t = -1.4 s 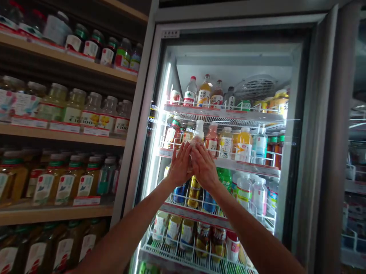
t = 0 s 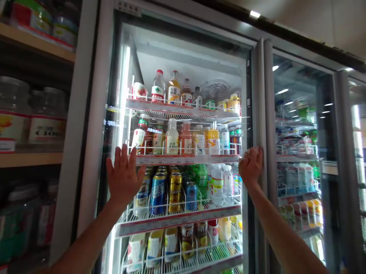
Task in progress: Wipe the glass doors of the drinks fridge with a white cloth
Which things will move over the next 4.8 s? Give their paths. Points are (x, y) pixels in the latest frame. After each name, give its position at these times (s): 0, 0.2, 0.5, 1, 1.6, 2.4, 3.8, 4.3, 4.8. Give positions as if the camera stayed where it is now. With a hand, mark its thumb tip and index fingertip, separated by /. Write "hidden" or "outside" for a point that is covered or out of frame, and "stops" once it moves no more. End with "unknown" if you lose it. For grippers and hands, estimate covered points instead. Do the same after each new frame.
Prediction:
white cloth: hidden (206, 163) (246, 166) (242, 172) (237, 180) (244, 201) (201, 166) (208, 150) (233, 127)
left hand: (145, 165)/(135, 148) (145, 165)/(135, 148) (145, 165)/(134, 148) (162, 197)/(162, 182) (163, 197)/(161, 181) (163, 196)/(161, 181) (145, 187)/(138, 170) (143, 188)/(138, 172) (144, 138)/(135, 121)

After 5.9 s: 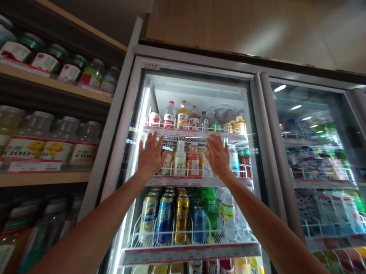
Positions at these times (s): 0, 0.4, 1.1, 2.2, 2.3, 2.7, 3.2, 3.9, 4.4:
white cloth: (213, 139) (177, 142) (120, 173) (209, 198) (200, 233) (224, 238) (248, 259) (197, 273) (169, 224)
left hand: (168, 150)/(164, 136) (147, 150)/(142, 136) (97, 176)/(88, 158) (176, 245)/(169, 222) (182, 246)/(174, 223) (206, 246)/(201, 223) (227, 263)/(227, 238) (172, 265)/(169, 241) (137, 262)/(134, 238)
right hand: (212, 150)/(209, 138) (181, 152)/(172, 141) (130, 183)/(116, 178) (203, 221)/(200, 206) (204, 247)/(195, 237) (229, 250)/(219, 239) (251, 268)/(240, 257) (205, 273)/(193, 268) (171, 254)/(160, 243)

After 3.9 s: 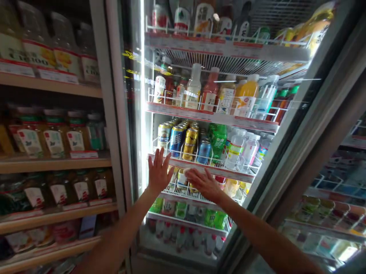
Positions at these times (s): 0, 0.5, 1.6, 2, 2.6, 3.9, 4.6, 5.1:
white cloth: (190, 174) (172, 142) (208, 140) (254, 143) (268, 172) (195, 160) (168, 138) (139, 110)
left hand: (173, 166)/(171, 152) (149, 158)/(145, 144) (161, 159)/(157, 145) unknown
right hand: (197, 176)/(187, 171) (172, 160)/(163, 151) (201, 158)/(198, 146) (243, 159)/(246, 146) (259, 177)/(262, 165) (196, 170)/(188, 163) (172, 147)/(162, 138) (143, 131)/(132, 119)

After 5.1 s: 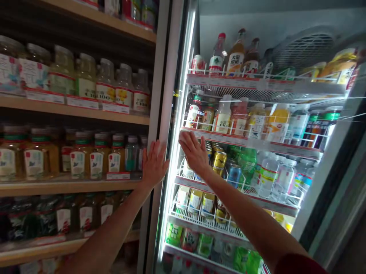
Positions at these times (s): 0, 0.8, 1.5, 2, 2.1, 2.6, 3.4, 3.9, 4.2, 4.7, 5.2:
white cloth: (184, 137) (189, 111) (218, 101) (244, 117) (270, 98) (292, 122) (352, 129) outside (302, 84) (254, 75) (191, 88)
left hand: (168, 160)/(165, 145) (174, 134)/(169, 117) (190, 124)/(187, 108) (219, 124)/(217, 107) (225, 122)/(222, 106) (253, 125)/(253, 107) (266, 126)/(269, 108) (248, 105)/(246, 88) (231, 100)/(227, 84) (205, 96)/(201, 79) (177, 95)/(171, 77)
right hand: (186, 156)/(178, 145) (190, 127)/(183, 115) (215, 121)/(210, 108) (243, 127)/(238, 115) (257, 121)/(255, 107) (286, 135)/(286, 118) (344, 139)/(346, 122) (326, 103)/(330, 84) (290, 101)/(288, 84) (245, 94)/(243, 77) (197, 99)/(188, 87)

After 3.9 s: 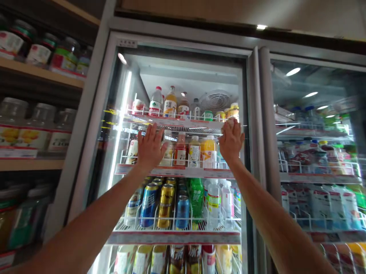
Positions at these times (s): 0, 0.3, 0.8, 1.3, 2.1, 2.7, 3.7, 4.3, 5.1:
white cloth: (230, 124) (200, 127) (166, 120) (112, 130) (182, 136) (206, 157) (237, 184) (182, 202) (133, 206)
left hand: (167, 143)/(164, 129) (152, 140)/(148, 126) (125, 138)/(122, 122) (91, 138)/(85, 122) (138, 151)/(135, 135) (179, 166)/(178, 149) (175, 198)/(176, 181) (148, 214)/(147, 196) (96, 233)/(96, 213)
right hand: (218, 139)/(217, 126) (197, 138)/(193, 126) (163, 134)/(160, 121) (120, 140)/(109, 129) (178, 151)/(174, 138) (207, 169)/(204, 155) (222, 197)/(226, 183) (180, 215)/(174, 202) (133, 229)/(122, 220)

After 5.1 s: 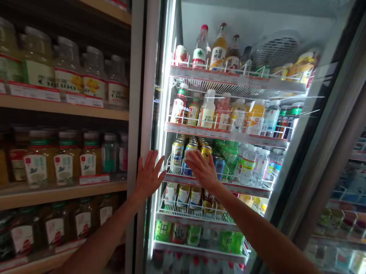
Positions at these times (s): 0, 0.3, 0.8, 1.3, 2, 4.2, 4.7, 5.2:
white cloth: (190, 156) (168, 179) (189, 165) (231, 187) (274, 179) (273, 135) (290, 132) (254, 127)
left hand: (165, 170)/(165, 156) (159, 176)/(159, 162) (155, 187)/(156, 173) (198, 194)/(201, 179) (236, 190)/(241, 176) unknown
right hand: (192, 172)/(185, 164) (178, 186)/(168, 180) (190, 185)/(183, 176) (230, 193)/(225, 183) (265, 189)/(266, 178) (263, 149)/(265, 136) (277, 144)/(282, 131) (258, 137)/(256, 124)

